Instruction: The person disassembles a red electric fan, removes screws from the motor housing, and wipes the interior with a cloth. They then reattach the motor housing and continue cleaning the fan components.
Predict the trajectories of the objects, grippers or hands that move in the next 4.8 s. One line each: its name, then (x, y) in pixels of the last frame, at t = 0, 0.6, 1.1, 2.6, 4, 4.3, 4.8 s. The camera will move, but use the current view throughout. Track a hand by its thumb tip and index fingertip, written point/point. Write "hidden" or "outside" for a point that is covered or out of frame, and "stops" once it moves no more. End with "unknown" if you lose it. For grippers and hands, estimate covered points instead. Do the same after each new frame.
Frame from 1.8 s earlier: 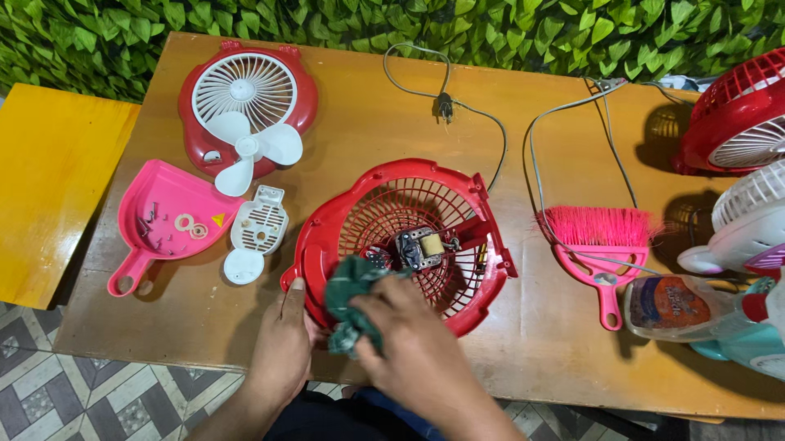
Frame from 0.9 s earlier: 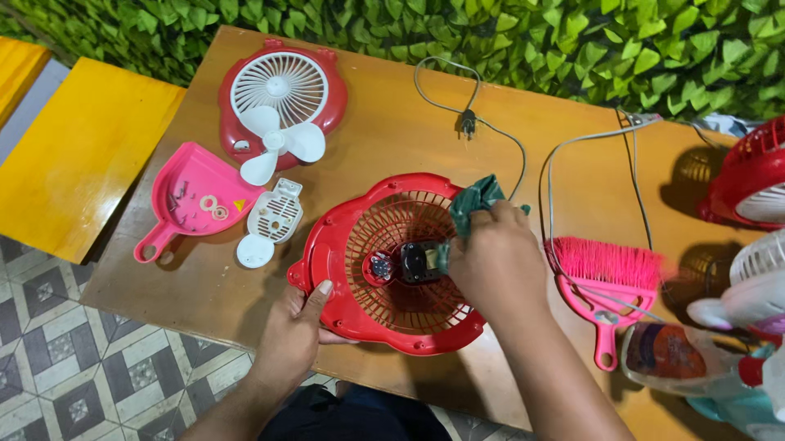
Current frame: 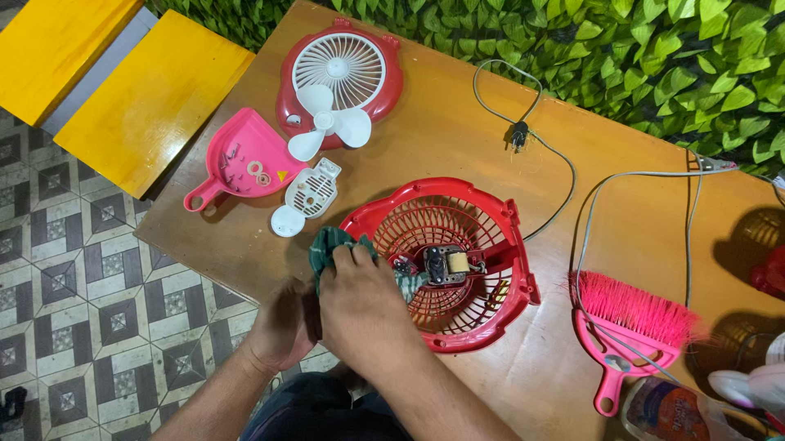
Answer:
red fan housing with motor: (429, 265) (430, 272) (422, 267) (405, 266) (406, 251) stops
green checked cloth: (343, 255) (374, 310) (454, 303) (450, 180) (544, 295) (379, 283) (404, 302)
left hand: (297, 278)/(337, 273) (323, 290)/(350, 296) (330, 279)/(355, 270) (329, 284)/(338, 276) (333, 261)/(329, 250) (337, 293)/(355, 300) (342, 279)/(355, 287)
right hand: (334, 306)/(338, 287) (373, 364)/(374, 334) (447, 355)/(450, 315) (460, 221)/(457, 200) (535, 333)/(557, 305) (362, 335)/(369, 301) (423, 355)/(405, 334)

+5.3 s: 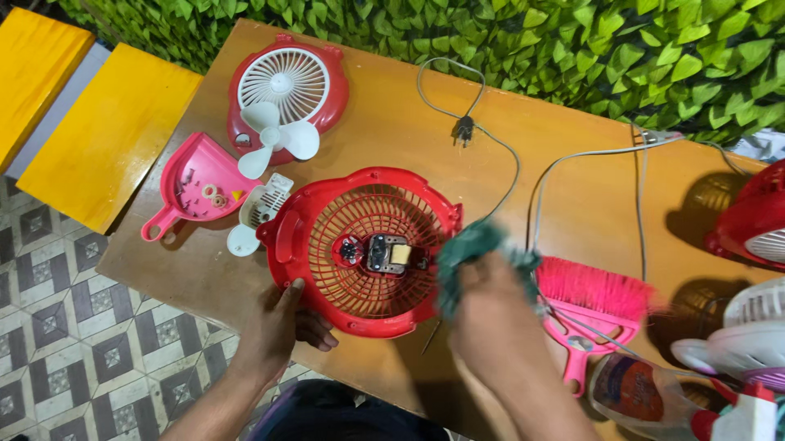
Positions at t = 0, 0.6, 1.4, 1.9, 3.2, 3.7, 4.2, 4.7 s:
red fan housing with motor: (364, 251) (362, 251) (359, 251) (381, 252) (367, 242) (372, 238) stops
green checked cloth: (478, 260) (449, 203) (428, 188) (269, 231) (506, 290) (499, 310) (506, 335) (506, 335)
white slotted motor cover: (260, 212) (260, 212) (260, 212) (260, 212) (260, 212) (260, 212) (245, 216) (236, 213)
left hand: (296, 277)/(318, 292) (292, 276)/(312, 285) (292, 272)/(310, 284) (297, 297)/(312, 292) (300, 274)/(322, 284) (247, 279)/(252, 274) (241, 270)/(226, 236) (235, 269)/(223, 242)
right hand: (461, 308)/(456, 277) (432, 229)/(451, 216) (407, 204)/(419, 205) (274, 246)/(272, 226) (489, 311)/(513, 277) (460, 343)/(477, 323) (418, 338)/(426, 328) (432, 342)/(441, 336)

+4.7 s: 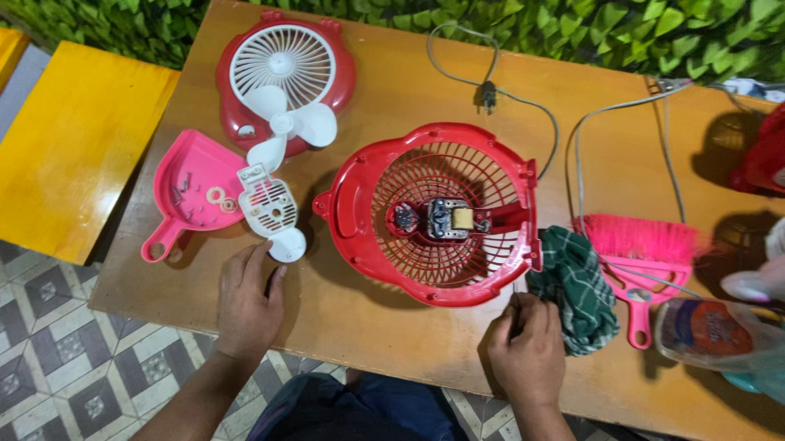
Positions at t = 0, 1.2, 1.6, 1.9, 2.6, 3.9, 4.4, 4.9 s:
white slotted motor cover: (271, 212) (275, 222) (274, 226) (277, 233) (295, 268) (460, 216) (437, 218) (436, 222)
left hand: (283, 272)/(268, 242) (292, 281)/(281, 246) (292, 281)/(285, 254) (300, 289)/(286, 254) (289, 296)/(290, 280) (267, 248)/(287, 262) (300, 282)/(309, 289) (300, 283)/(308, 290)
right hand: (511, 310)/(520, 301) (512, 316)/(524, 310) (513, 317)/(526, 308) (513, 316)/(526, 308) (516, 316)/(528, 307) (465, 255)/(497, 186) (448, 253)/(468, 189) (447, 251)/(468, 191)

